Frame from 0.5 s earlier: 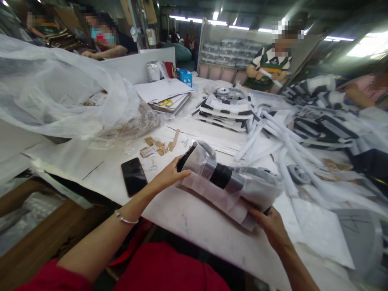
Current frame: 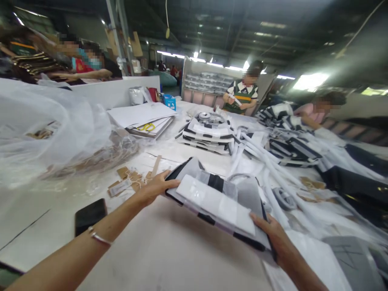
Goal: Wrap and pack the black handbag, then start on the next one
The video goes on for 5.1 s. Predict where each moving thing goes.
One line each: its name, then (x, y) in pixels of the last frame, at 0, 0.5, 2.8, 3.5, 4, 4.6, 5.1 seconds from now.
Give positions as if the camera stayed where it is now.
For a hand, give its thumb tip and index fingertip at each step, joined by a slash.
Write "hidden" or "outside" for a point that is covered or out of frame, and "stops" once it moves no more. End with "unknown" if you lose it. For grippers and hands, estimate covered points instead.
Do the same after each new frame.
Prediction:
black handbag wrapped in white padding: (218, 202) hidden (210, 123) stops
black handbag with plastic-covered handle: (358, 191) (358, 191) (372, 194) outside (296, 193) (186, 219) (188, 215)

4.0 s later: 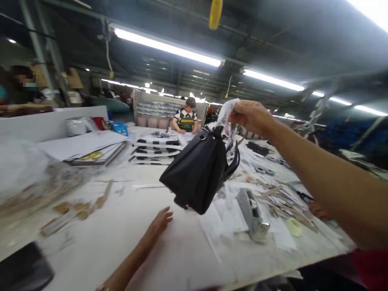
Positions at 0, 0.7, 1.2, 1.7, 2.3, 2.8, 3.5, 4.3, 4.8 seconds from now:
black handbag with plastic-covered handle: (199, 170) (144, 206) (146, 212) (139, 221) (159, 218) (158, 219) (157, 220) (148, 219) (148, 219)
small white tissue sheet: hidden hidden hidden hidden hidden (213, 230) (216, 231) (187, 269) outside
left hand: (165, 214)/(170, 210) (116, 269)/(122, 253) (108, 214)/(116, 203) (123, 237)/(115, 252) (165, 246)/(164, 242) (155, 267)/(157, 267) (156, 270)/(158, 271) outside/(176, 269) (174, 286)/outside
right hand: (229, 103)/(231, 109) (148, 165)/(146, 149) (183, 196)/(183, 182) (165, 231)/(173, 208) (221, 238)/(219, 239) (220, 249)/(224, 253) (230, 233)/(229, 228) (195, 272)/(197, 278) outside

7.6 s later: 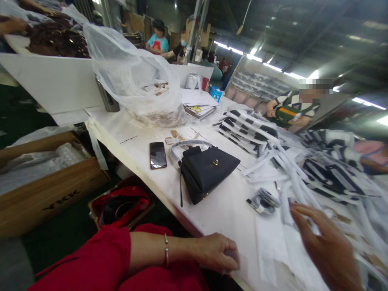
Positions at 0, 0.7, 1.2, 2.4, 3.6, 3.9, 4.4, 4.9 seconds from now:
black handbag with plastic-covered handle: (206, 171) (214, 179) (225, 190) (233, 198) (232, 196) (236, 199) stops
small white tissue sheet: (239, 265) (181, 209) (213, 224) (218, 228) (210, 228) (204, 226) (199, 231) (200, 239)
left hand: (234, 272)/(235, 270) (180, 213)/(177, 214) (219, 227)/(224, 220) (228, 230)/(220, 227) (219, 228)/(211, 227) (208, 227)/(202, 228) (202, 230)/(198, 230) (209, 237)/(207, 232)
right hand: (277, 205)/(274, 200) (203, 165)/(202, 169) (246, 209)/(246, 209) (223, 241)/(232, 251) (218, 234)/(217, 240) (225, 234)/(224, 236) (228, 234)/(224, 234) (227, 230)/(224, 229)

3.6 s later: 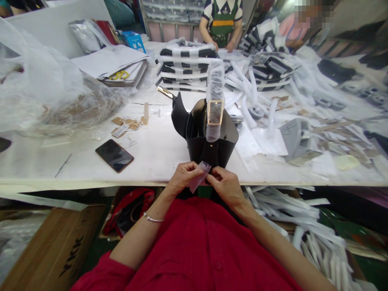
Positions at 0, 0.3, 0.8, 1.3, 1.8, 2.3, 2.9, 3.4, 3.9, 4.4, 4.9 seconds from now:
black handbag with plastic-covered handle: (210, 139) (213, 139) (213, 139) (213, 140) (212, 140) (210, 137) (206, 136) (202, 136) (200, 134) (200, 132) (203, 131)
small white tissue sheet: (199, 176) (193, 179) (190, 186) (195, 190) (196, 185) (202, 174) (201, 164) (192, 151) (189, 150) (189, 155) (189, 163)
left hand: (205, 171)/(200, 175) (197, 178)/(194, 181) (193, 183)/(192, 185) (201, 183)/(199, 180) (199, 181)/(200, 177) (202, 161)/(201, 166) (199, 141)/(197, 147) (190, 141)/(190, 143) (186, 142)/(184, 143) (187, 145)/(184, 143) (192, 150)/(188, 153)
right hand: (207, 175)/(209, 179) (209, 173)/(211, 173) (209, 172)/(209, 173) (209, 169)/(208, 169) (208, 172)/(207, 171) (221, 158)/(218, 153) (203, 133)/(205, 140) (217, 137)/(220, 137) (201, 143)/(201, 141) (189, 144)/(192, 153) (195, 145)/(196, 153)

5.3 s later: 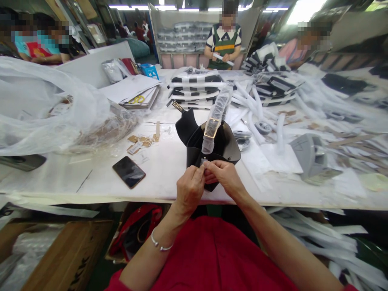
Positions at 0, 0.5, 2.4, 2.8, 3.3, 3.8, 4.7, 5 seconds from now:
piece of clear tape: hidden hidden (335, 183) (251, 179) (204, 167) (206, 169) stops
left hand: (202, 173)/(205, 167) (197, 194)/(200, 192) (209, 167)/(204, 171) (209, 168)/(206, 175) (206, 170)/(204, 179) (201, 168)/(206, 178) (207, 174)/(210, 183) (205, 175)/(209, 183)
right hand: (204, 162)/(205, 169) (207, 160)/(213, 170) (337, 177)/(343, 186) (259, 177)/(260, 181) (204, 164)/(215, 171) (208, 172)/(211, 173) (216, 173)/(201, 173) (211, 174)/(202, 176)

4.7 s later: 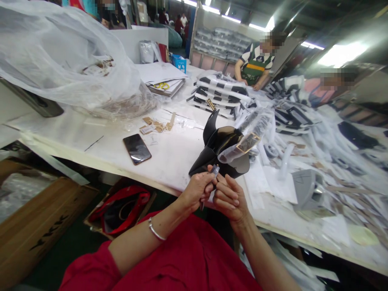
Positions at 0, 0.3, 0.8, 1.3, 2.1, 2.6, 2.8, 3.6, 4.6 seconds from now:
small white tissue sheet: (213, 174) (213, 173) (213, 172) (212, 173) (210, 175) (202, 173) (202, 173) (202, 173) hidden
left hand: (215, 173)/(214, 183) (212, 174)/(213, 182) (211, 178)/(208, 186) (211, 174)/(210, 183) (210, 185)/(208, 191) (192, 206)/(190, 215) (199, 216)/(200, 221) (194, 153)/(191, 143) (198, 156)/(193, 153)
right hand: (225, 174)/(209, 171) (220, 174)/(209, 174) (214, 171)/(217, 176) (214, 174)/(216, 180) (208, 168)/(211, 179) (254, 152)/(249, 146) (246, 152)/(236, 146) (197, 181)/(200, 165) (213, 181)/(216, 170)

